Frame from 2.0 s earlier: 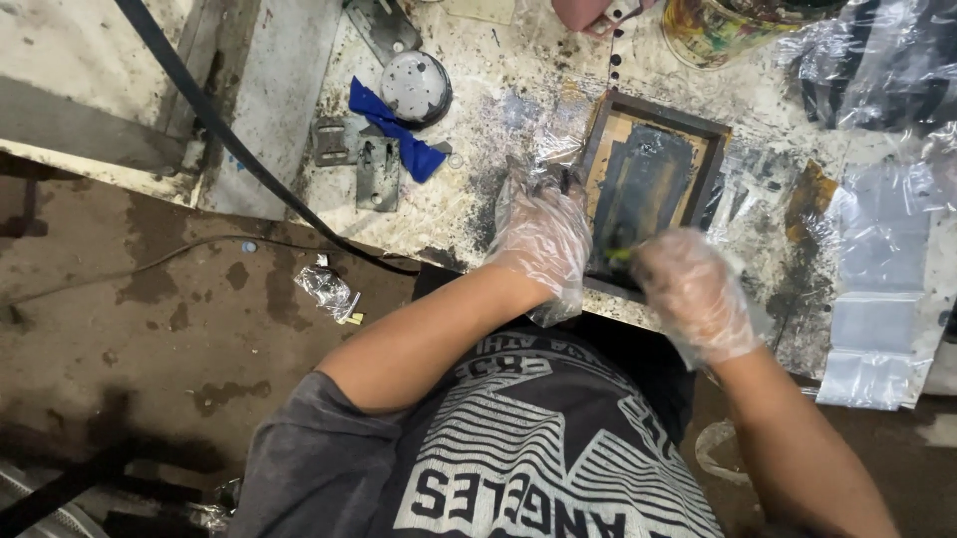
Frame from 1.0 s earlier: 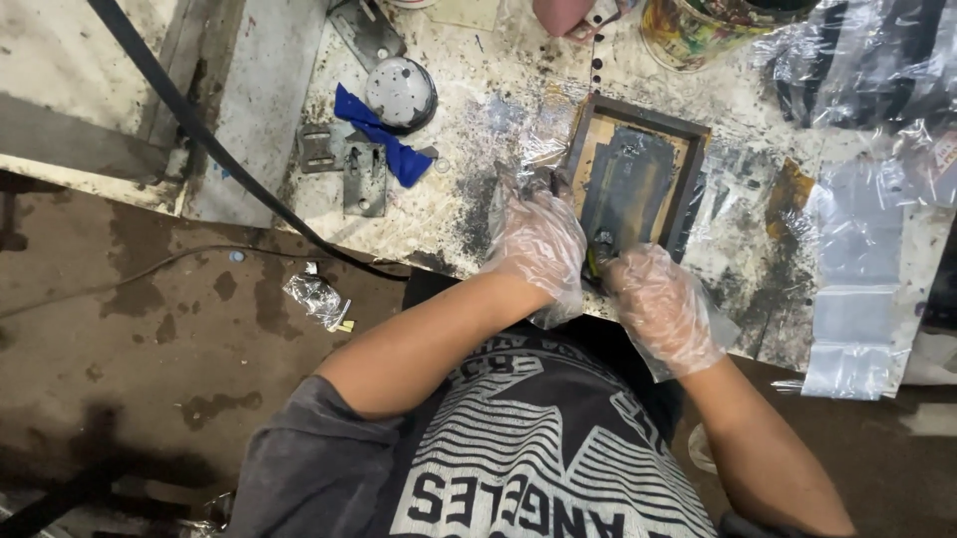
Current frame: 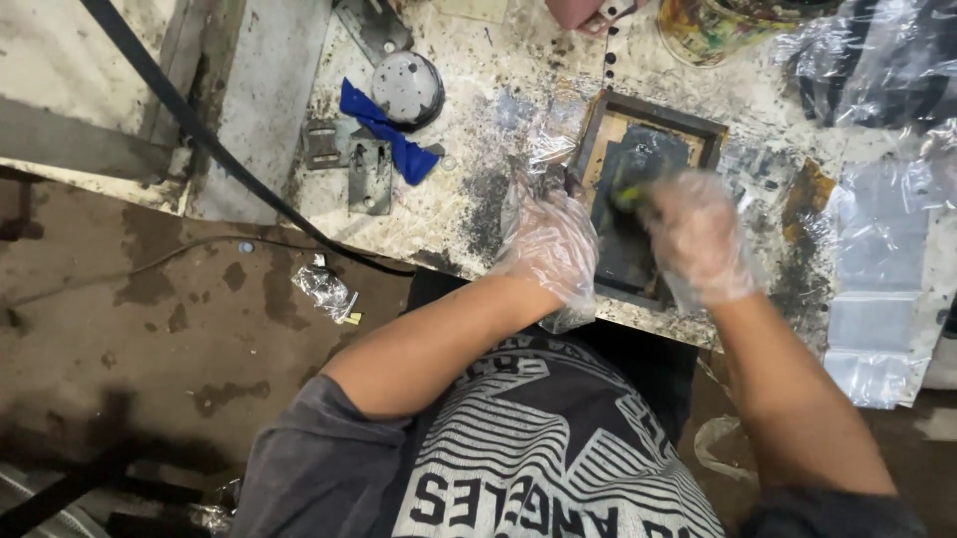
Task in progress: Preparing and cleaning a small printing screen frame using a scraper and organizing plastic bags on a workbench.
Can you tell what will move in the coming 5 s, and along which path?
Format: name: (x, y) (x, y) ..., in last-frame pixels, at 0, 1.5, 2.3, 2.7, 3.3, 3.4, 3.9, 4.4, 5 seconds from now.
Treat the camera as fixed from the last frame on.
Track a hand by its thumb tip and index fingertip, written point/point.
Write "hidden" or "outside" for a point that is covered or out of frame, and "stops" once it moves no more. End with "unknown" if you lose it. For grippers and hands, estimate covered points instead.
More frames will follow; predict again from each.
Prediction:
small wooden printing screen frame: (643, 199) (645, 198) (649, 204) (641, 213) (636, 208) (637, 207) (641, 208) (637, 207) (563, 171)
yellow scraper: (628, 196) (598, 280) stops
dark ink-stained rag: hidden (615, 277) (627, 286) (813, 313) (770, 274) (766, 270) (751, 265) (762, 279) (789, 289)
left hand: (589, 242)/(590, 202) (570, 241)/(575, 195) (580, 229)/(559, 183) (573, 218)/(547, 175) (552, 235)/(522, 242) (556, 239)/(524, 245) (560, 248)/(546, 252) (553, 242)/(542, 247) (489, 222)/(474, 225)
right hand: (644, 205)/(646, 208) (602, 321)/(612, 287) (630, 331)/(629, 308) (795, 339)/(805, 327) (740, 313)/(749, 286) (742, 310)/(746, 281) (701, 313)/(701, 287) (707, 341)/(704, 306) (837, 426)/(793, 313)

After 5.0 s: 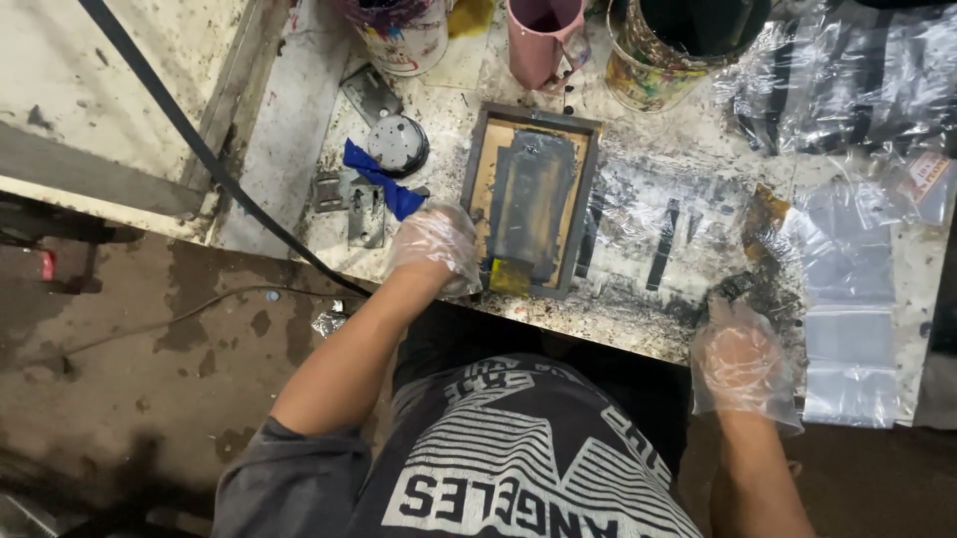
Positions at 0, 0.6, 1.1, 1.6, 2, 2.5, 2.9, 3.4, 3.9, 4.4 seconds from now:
yellow scraper: (508, 276) (508, 276) (508, 276) (508, 276) (501, 278) (537, 222) (543, 149) (553, 164) (551, 193) (534, 270)
dark ink-stained rag: (731, 288) (733, 288) (728, 309) (595, 310) (503, 267) (548, 237) hidden hidden hidden (535, 257)
left hand: (468, 247)/(457, 252) (464, 263)/(457, 240) (446, 268)/(459, 238) (448, 260)/(441, 262) (473, 254)/(468, 261) (458, 227)/(455, 216) (463, 258)/(479, 209) (460, 248)/(478, 220) (464, 247)/(477, 208) (463, 248)/(471, 197)
right hand: (791, 416)/(738, 310) (748, 318)/(739, 300) (728, 322)/(733, 308) (588, 314)/(589, 328) (505, 288)/(513, 298) (543, 239)/(543, 235) (559, 164)/(561, 155) (571, 169)/(573, 174) (571, 199)/(574, 203) (544, 276)/(548, 275)

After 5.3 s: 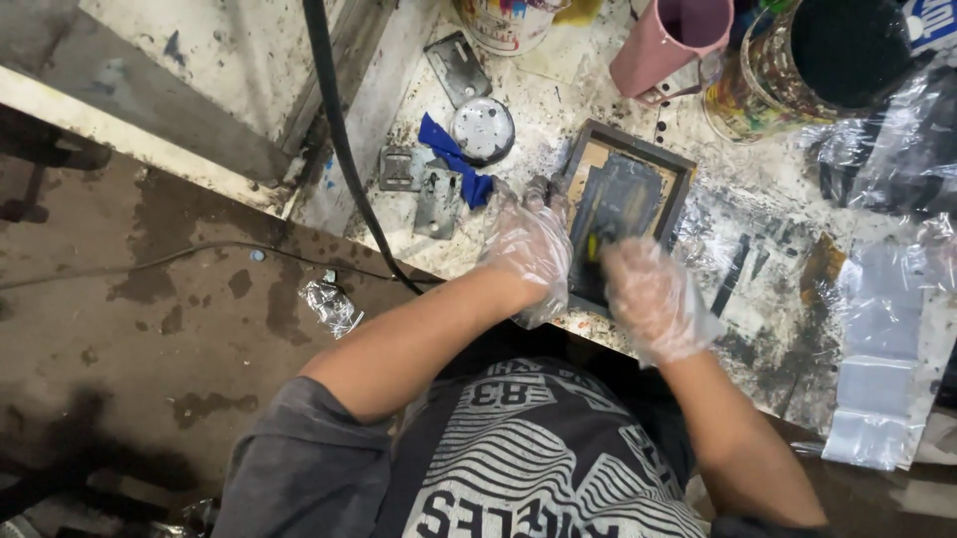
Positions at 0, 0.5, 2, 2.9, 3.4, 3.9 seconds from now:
yellow scraper: (594, 247) (621, 169) (579, 276) (616, 159) (583, 274) (629, 169)
dark ink-stained rag: (607, 235) hidden (593, 263) (594, 261) (595, 260) hidden
right hand: (609, 266)/(610, 265) (621, 188)/(620, 193) (599, 297)/(596, 287) (633, 183)/(637, 183) (599, 277)/(600, 261) (638, 202)/(639, 189)

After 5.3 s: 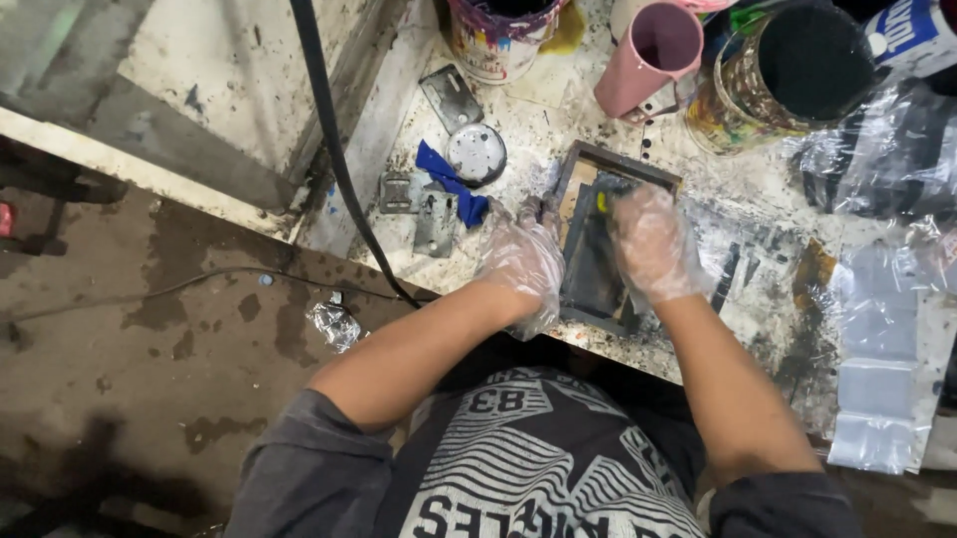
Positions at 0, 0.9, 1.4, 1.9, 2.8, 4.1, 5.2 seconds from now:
yellow scraper: (603, 202) (606, 200) (607, 181) (577, 278) (603, 183) (568, 298) (566, 308)
dark ink-stained rag: hidden hidden hidden (589, 271) hidden (580, 276) (780, 342)
left hand: (551, 266)/(557, 222) (555, 263)/(557, 221) (551, 264)/(555, 224) (552, 266)/(557, 222) (553, 267)/(554, 224) (535, 257)/(529, 238) (482, 238)/(471, 220)
right hand: (616, 236)/(622, 232) (622, 235)/(628, 235) (621, 225)/(626, 227) (613, 290)/(603, 290) (617, 216)/(620, 204) (574, 324)/(590, 325) (789, 369)/(794, 357)

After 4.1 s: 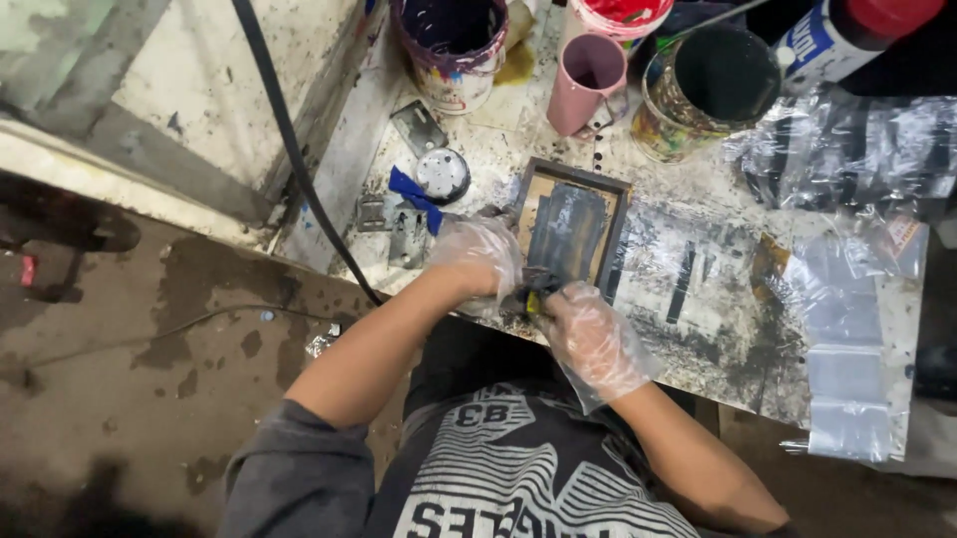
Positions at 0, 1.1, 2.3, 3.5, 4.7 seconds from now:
small wooden printing screen frame: (567, 239) (556, 250) (559, 249) (471, 193) (479, 192)
yellow scraper: (534, 303) (456, 255) stops
clear plastic bag strip with black printed stripes: (646, 262) (646, 262) (646, 262) (646, 262) (626, 268)
dark ink-stained rag: (543, 282) (733, 331) (726, 325) (728, 328) (756, 271)
left hand: (503, 269)/(498, 253) (450, 252)/(438, 235) (484, 271)/(478, 257) (405, 243)/(392, 207) (435, 208)/(394, 174)
right hand: (541, 328)/(555, 328) (744, 356)/(747, 344) (766, 372)/(741, 351) (712, 348)/(713, 336) (743, 288)/(756, 293)

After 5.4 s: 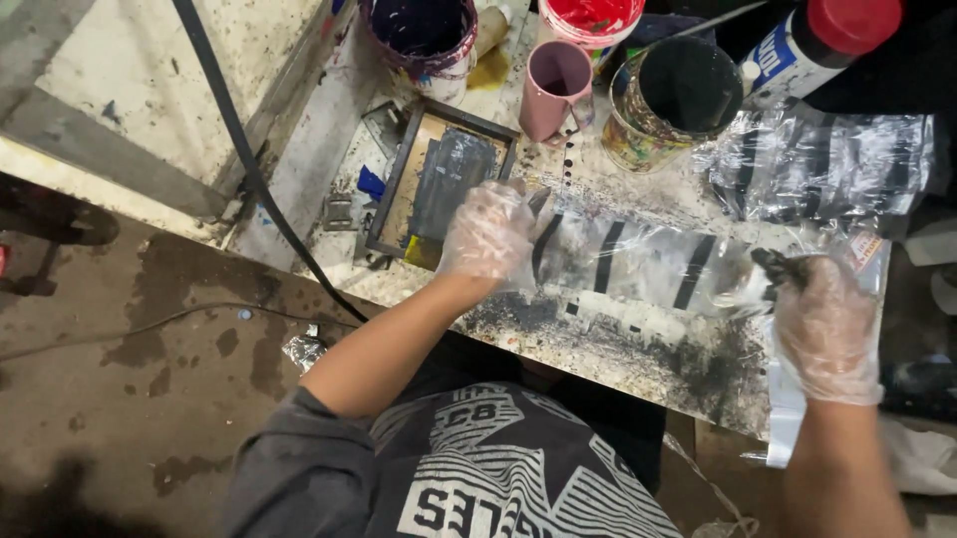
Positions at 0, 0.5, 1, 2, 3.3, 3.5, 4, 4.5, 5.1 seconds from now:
clear plastic bag strip with black printed stripes: (643, 260) (702, 261) (828, 173) (839, 152) stops
plain clear plastic bag strip: (787, 396) (787, 396) (787, 396) (787, 396) (783, 326) (812, 345) (723, 306) (656, 315) (648, 308)
dark ink-stained rag: (778, 267) (858, 251) outside hidden (794, 303) (890, 302) (801, 319) (730, 338) (766, 341)
left hand: (516, 238)/(506, 225) (564, 213)/(556, 214) (643, 217)/(636, 223) (670, 183)/(684, 178) (587, 272)/(597, 242) (590, 268)/(602, 246) (630, 286)/(634, 282) (606, 287)/(589, 278) (567, 290)/(574, 287)
right hand: (803, 265)/(805, 262) (890, 250)/(888, 256) outside outside (798, 327)/(798, 330) (874, 293)/(868, 311) (841, 337)/(855, 314) (733, 359)/(738, 358) (780, 342)/(775, 341)

